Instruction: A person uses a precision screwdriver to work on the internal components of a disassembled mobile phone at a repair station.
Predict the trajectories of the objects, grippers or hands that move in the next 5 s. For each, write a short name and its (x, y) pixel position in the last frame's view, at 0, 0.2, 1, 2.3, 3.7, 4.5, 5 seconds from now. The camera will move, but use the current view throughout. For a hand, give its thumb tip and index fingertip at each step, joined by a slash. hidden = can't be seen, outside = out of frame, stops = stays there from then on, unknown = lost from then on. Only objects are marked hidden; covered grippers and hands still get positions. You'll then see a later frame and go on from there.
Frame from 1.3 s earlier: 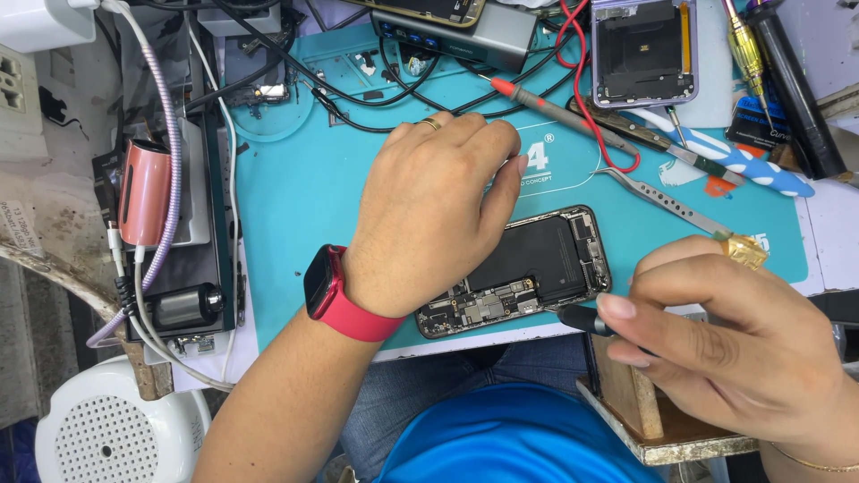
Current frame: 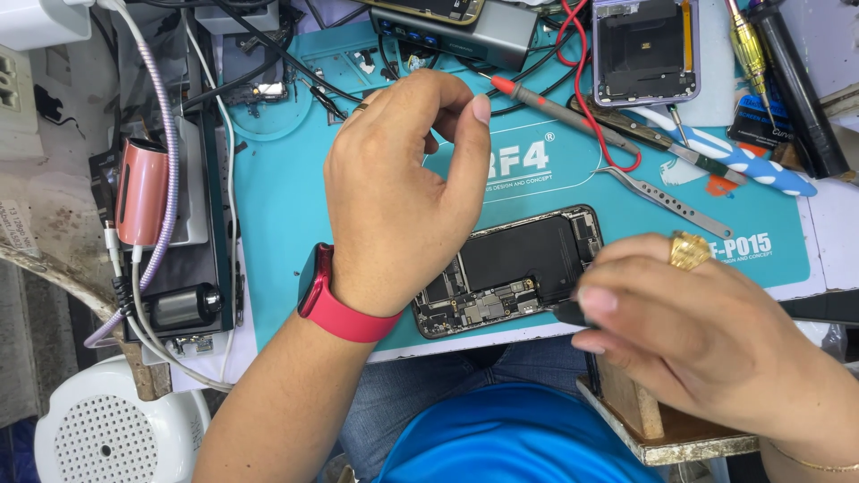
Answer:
gray precision screwdriver: (576, 314) (568, 318) (572, 315) (664, 210) (667, 209) (663, 245) (658, 244)
left hand: (475, 103)/(467, 133) (474, 104)/(467, 134) (437, 86)/(443, 81) (428, 117)/(436, 103) (499, 185)/(515, 173) (532, 224)/(557, 188) (534, 223)/(561, 190)
right hand: (584, 338)/(590, 294) (607, 335)/(582, 315) (600, 330)/(586, 297) (698, 237)/(740, 230) (702, 228)/(739, 222) (697, 271)/(714, 272) (691, 270)/(708, 271)

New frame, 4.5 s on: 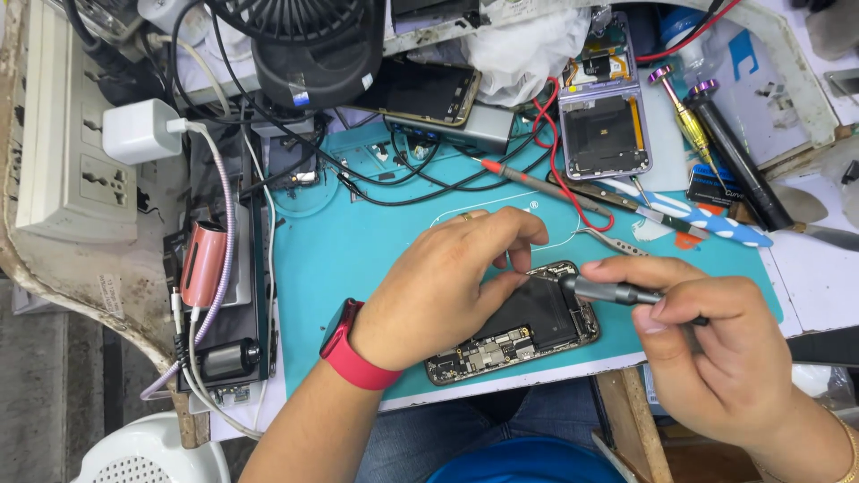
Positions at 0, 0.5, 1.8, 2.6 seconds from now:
gray precision screwdriver: (621, 293) (618, 292) (631, 326) hidden
left hand: (518, 278)/(533, 249) (520, 277)/(536, 251) (511, 254)/(517, 233) (489, 215)/(485, 199)
right hand: (652, 313)/(662, 314) (648, 313)/(658, 313) (638, 336)/(625, 298) (621, 353)/(581, 325)

